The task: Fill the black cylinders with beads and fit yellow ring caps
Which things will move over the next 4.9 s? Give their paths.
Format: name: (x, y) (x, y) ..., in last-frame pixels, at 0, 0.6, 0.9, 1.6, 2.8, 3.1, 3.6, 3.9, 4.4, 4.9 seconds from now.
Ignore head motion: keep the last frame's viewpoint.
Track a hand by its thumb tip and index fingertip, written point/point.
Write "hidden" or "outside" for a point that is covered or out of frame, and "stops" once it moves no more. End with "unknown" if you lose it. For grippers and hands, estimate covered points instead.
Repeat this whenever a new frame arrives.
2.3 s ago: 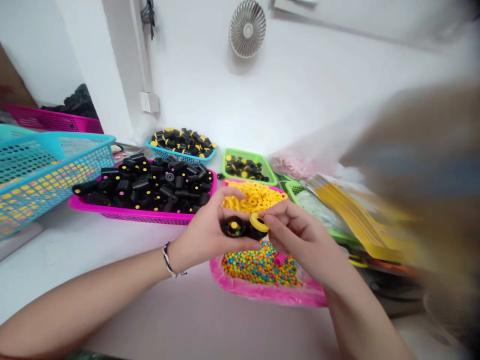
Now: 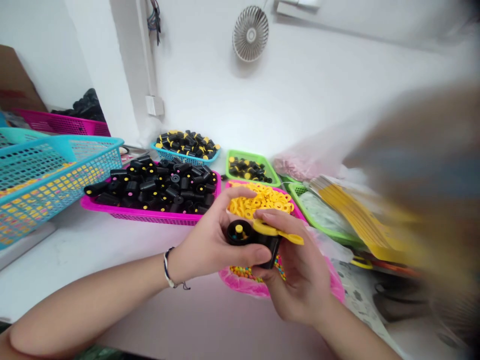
black cylinder with yellow pin: (265, 249) (265, 249) (266, 253) (267, 254) (261, 239) (267, 213) hidden hidden hidden hidden
black cylinder with yellow pin: (239, 233) (239, 234) (240, 238) (240, 238) (242, 236) (239, 225) (247, 247) (248, 248) (243, 239) (247, 246)
yellow ring cap: (266, 228) (269, 230) (269, 233) (267, 237) (265, 235) (269, 208) hidden hidden hidden hidden
left hand: (270, 256)/(255, 198) (268, 258)/(257, 199) (267, 264)/(258, 200) (269, 261)/(254, 196) (267, 253)/(255, 194) (266, 238)/(256, 199) (274, 271)/(265, 221) (272, 269)/(266, 222) (271, 259)/(254, 211) (244, 220)/(243, 208)
right hand: (253, 263)/(265, 220) (254, 264)/(268, 224) (256, 268)/(266, 226) (259, 264)/(266, 227) (261, 227)/(250, 218) (268, 197)/(259, 202) (262, 171)/(262, 169) (260, 210)/(260, 205) (265, 233)/(255, 231) (280, 242)/(258, 240)

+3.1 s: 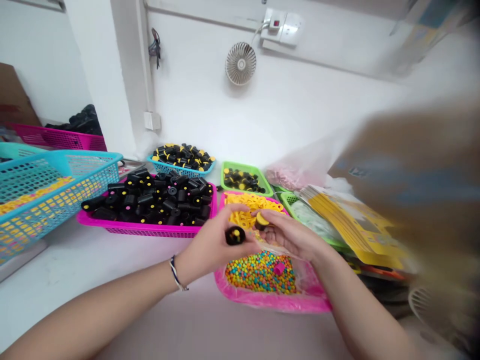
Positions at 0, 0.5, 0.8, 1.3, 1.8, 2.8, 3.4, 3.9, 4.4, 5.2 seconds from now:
black cylinder with yellow pin: (235, 235) (243, 256) (244, 257) (239, 249) (243, 255) (247, 265) (247, 257) (247, 210) hidden hidden
yellow ring cap: hidden hidden hidden (247, 245) (249, 244) (247, 252) (254, 258) (246, 216) hidden hidden
left hand: (260, 247)/(250, 210) (268, 278)/(259, 231) (266, 276)/(260, 232) (265, 267)/(248, 221) (240, 231)/(239, 219) (243, 239)/(243, 229) (247, 267)/(266, 257) (177, 191)/(185, 178) (141, 202)/(142, 187) (138, 205)/(138, 201)
right hand: (261, 208)/(253, 213) (255, 182)/(255, 180) (255, 220)/(254, 215) (259, 242)/(250, 240) (272, 250)/(252, 249) (253, 271)/(241, 246) (250, 260)/(231, 247) (244, 219)/(243, 207) (183, 196)/(181, 190) (143, 200)/(143, 192)

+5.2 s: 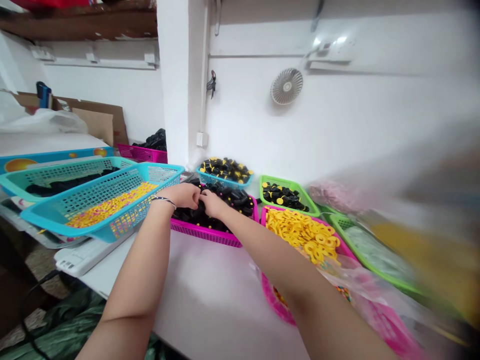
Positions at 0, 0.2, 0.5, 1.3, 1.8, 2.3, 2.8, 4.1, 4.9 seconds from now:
black cylinder with pink pin: hidden hidden hidden (282, 218) (317, 230) (312, 241) (300, 234) (294, 262) (297, 267)
black cylinder with yellow pin: hidden hidden hidden (328, 227) (340, 234) (334, 239) (321, 245) (311, 273) (314, 273)
black cylinder with yellow pin: hidden hidden hidden (315, 237) (345, 244) (344, 242) (342, 240) (299, 246) (301, 250)
small pink scoop: (335, 302) (335, 302) (335, 302) (335, 302) (335, 302) (335, 302) (335, 302) hidden (328, 273)
left hand: (197, 210)/(196, 206) (198, 218)/(198, 208) (203, 208)/(208, 198) (289, 227)/(285, 217) (355, 248)/(323, 207) (359, 261)/(341, 223) (341, 272)/(329, 241) (319, 291)/(316, 267) (329, 298)/(321, 275)
right hand: (197, 206)/(196, 199) (196, 207)/(196, 200) (198, 199)/(198, 193) (326, 236)/(319, 220) (334, 243)/(333, 224) (318, 248)/(313, 230) (341, 247)/(339, 227) (329, 304)/(313, 303) (334, 283)/(320, 269)

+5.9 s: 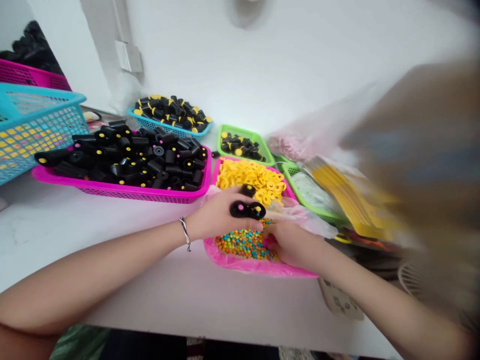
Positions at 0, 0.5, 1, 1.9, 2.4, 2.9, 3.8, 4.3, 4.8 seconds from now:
black cylinder with pink pin: (239, 209) (238, 210) (238, 210) (240, 209) (240, 208) (239, 208) (232, 205) (226, 199) (228, 202)
black cylinder with yellow pin: (257, 211) (256, 211) (257, 211) (254, 209) (255, 209) (255, 207) (254, 205) (246, 201) (251, 211)
black cylinder with yellow pin: (247, 191) (247, 191) (247, 191) (243, 191) (241, 190) (243, 190) (243, 176) (238, 176) (244, 179)
yellow ring cap: hidden hidden hidden hidden hidden hidden (261, 200) (249, 198) (249, 203)
small pink scoop: hidden hidden hidden (253, 203) (250, 201) (267, 234) stops
left hand: (266, 229)/(260, 209) (265, 230)/(260, 212) (265, 230)/(261, 211) (264, 222)/(255, 211) (264, 222)/(259, 209) (264, 221)/(257, 205) (271, 225)/(265, 200) (264, 214)/(256, 202) (263, 230)/(258, 206)

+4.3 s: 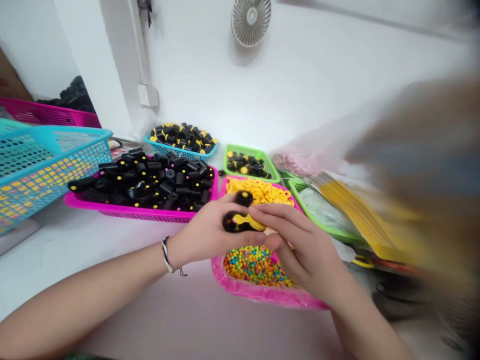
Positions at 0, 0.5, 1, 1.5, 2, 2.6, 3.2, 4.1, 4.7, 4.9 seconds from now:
black cylinder with pink pin: (232, 222) (234, 225) (240, 233) (236, 227) (237, 228) (237, 227) (237, 222) (238, 230) (242, 237) (255, 244)
black cylinder with yellow pin: (252, 224) (257, 234) (259, 237) (254, 225) (256, 227) hidden hidden hidden hidden hidden
black cylinder with yellow pin: (243, 199) (249, 202) (248, 205) (241, 197) (242, 197) (243, 206) (236, 200) (238, 204) (248, 206) (256, 215)
yellow ring cap: (253, 221) (254, 227) (266, 234) (260, 222) (264, 228) hidden hidden hidden hidden hidden
yellow ring cap: hidden hidden hidden hidden hidden hidden (269, 196) (236, 228) (245, 234) (267, 237)
left hand: (269, 238)/(261, 224) (270, 255)/(264, 229) (271, 251)/(266, 233) (272, 244)/(266, 221) (264, 239)/(267, 215) (266, 237)/(258, 233) (260, 232)/(249, 226) (253, 241)/(257, 227) (262, 260)/(266, 238) (275, 282)/(271, 252)
right hand: (268, 234)/(250, 216) (253, 245)/(253, 214) (258, 236)/(262, 224) (259, 215)/(254, 218) (266, 222)/(252, 210) (268, 176)/(268, 172) (273, 206)/(265, 198) (257, 247)/(235, 235) (251, 252)/(243, 227) (261, 262)/(266, 232)

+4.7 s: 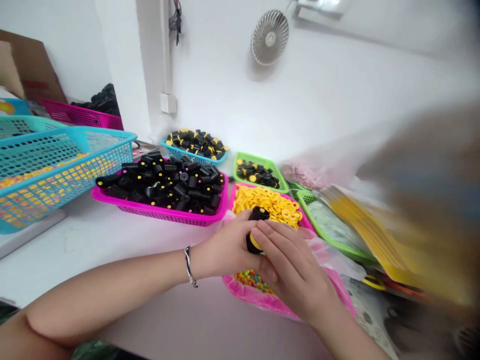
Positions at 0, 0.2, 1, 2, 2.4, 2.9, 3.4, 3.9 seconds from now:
black cylinder with pink pin: (253, 243) (266, 251) (263, 247) (266, 248) (268, 266) (268, 260) (269, 262) (282, 270)
black cylinder with yellow pin: (259, 214) (267, 222) (263, 222) (268, 221) (275, 232) (273, 235) (273, 232) (275, 229)
yellow ring cap: (257, 240) (278, 245) (270, 240) (267, 234) (277, 266) (270, 252) (272, 253) (287, 251)
left hand: (272, 267)/(276, 246) (285, 289)/(281, 260) (284, 260)/(284, 253) (279, 258)/(275, 269) (301, 299)/(292, 281) (285, 268)/(276, 274) (287, 278)/(273, 279) (292, 272)/(285, 280)
right hand: (261, 259)/(257, 233) (271, 269)/(280, 239) (265, 261)/(273, 235) (275, 259)/(305, 232) (266, 275)/(271, 249) (261, 268)/(264, 240) (264, 269)/(275, 252) (264, 274)/(284, 247)

